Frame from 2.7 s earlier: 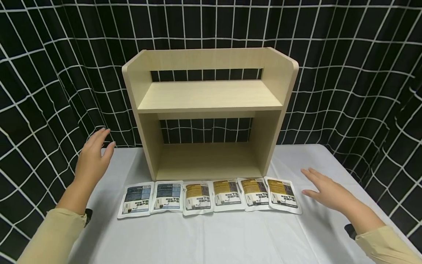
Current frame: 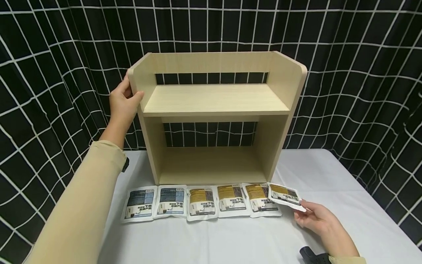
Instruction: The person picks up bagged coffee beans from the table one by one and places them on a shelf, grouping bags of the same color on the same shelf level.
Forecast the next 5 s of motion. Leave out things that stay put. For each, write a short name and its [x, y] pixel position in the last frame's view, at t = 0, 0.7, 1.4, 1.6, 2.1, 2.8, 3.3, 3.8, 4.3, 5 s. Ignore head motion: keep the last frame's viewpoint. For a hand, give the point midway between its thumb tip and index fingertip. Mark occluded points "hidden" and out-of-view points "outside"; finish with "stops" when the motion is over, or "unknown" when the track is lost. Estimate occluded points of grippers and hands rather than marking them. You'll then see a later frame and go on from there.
yellow-labeled white coffee bag: [286, 196] [288, 191] [285, 183] [284, 179] [287, 166] [286, 151] [287, 141] [283, 130] [279, 119] [276, 110]
right hand: [297, 191] [300, 191] [299, 183] [300, 179] [306, 167] [306, 155] [308, 145] [305, 134] [300, 124] [295, 115]

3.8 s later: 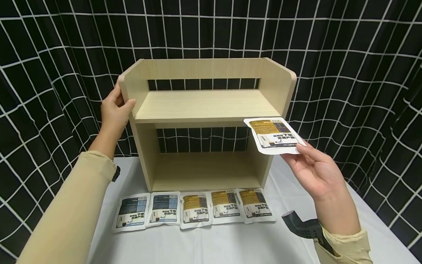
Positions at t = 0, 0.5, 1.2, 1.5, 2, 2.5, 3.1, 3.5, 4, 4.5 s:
yellow-labeled white coffee bag: [274, 135] [270, 124] [267, 115] [264, 114] [263, 110] [259, 107] [257, 106] stops
right hand: [295, 139] [291, 128] [286, 120] [281, 118] [279, 113] [279, 114] [277, 116] [275, 117] [283, 131] [286, 161]

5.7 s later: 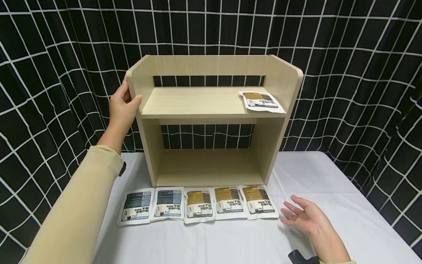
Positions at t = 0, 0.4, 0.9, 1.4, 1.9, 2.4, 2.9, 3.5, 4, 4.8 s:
yellow-labeled white coffee bag: [258, 201] [258, 201] [258, 201] [258, 201] [258, 201] [258, 201] [259, 201] [263, 198] [260, 194] [256, 191]
right hand: [294, 188] [297, 196] [290, 198] [286, 202] [280, 203] [278, 201] [279, 200] [280, 198] [278, 194] [276, 192]

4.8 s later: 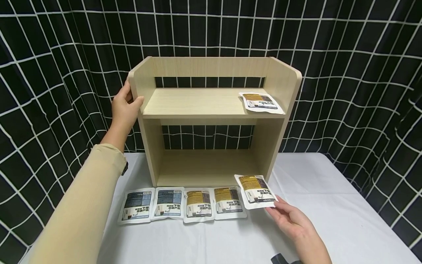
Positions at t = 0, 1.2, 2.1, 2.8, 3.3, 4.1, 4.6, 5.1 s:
yellow-labeled white coffee bag: [256, 191] [252, 184] [250, 179] [252, 174] [251, 169] [248, 159] [244, 148] [239, 137]
right hand: [276, 193] [273, 185] [274, 182] [276, 178] [275, 173] [274, 164] [271, 154] [266, 144]

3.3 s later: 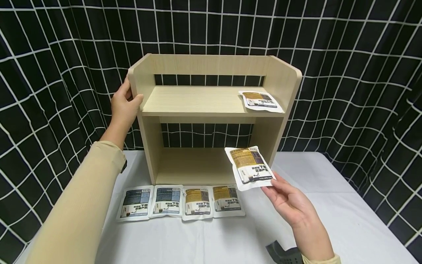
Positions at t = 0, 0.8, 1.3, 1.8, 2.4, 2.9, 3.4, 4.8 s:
yellow-labeled white coffee bag: [250, 167] [247, 157] [244, 147] [239, 136] [232, 120] [225, 115] [228, 107] [226, 100]
right hand: [274, 172] [273, 162] [270, 152] [265, 142] [257, 128] [248, 123] [250, 116] [249, 113]

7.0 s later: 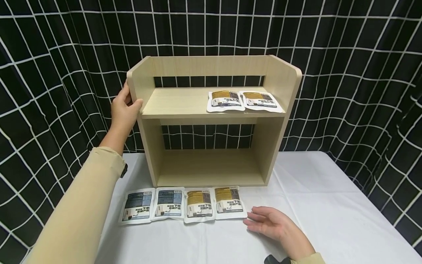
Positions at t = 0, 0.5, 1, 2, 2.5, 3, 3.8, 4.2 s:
yellow-labeled white coffee bag: [229, 202] [228, 201] [230, 199] [235, 186] [230, 182] [228, 175] [220, 149] [220, 140]
right hand: [256, 203] [250, 202] [252, 197] [258, 187] [255, 182] [256, 174] [252, 153] [254, 144]

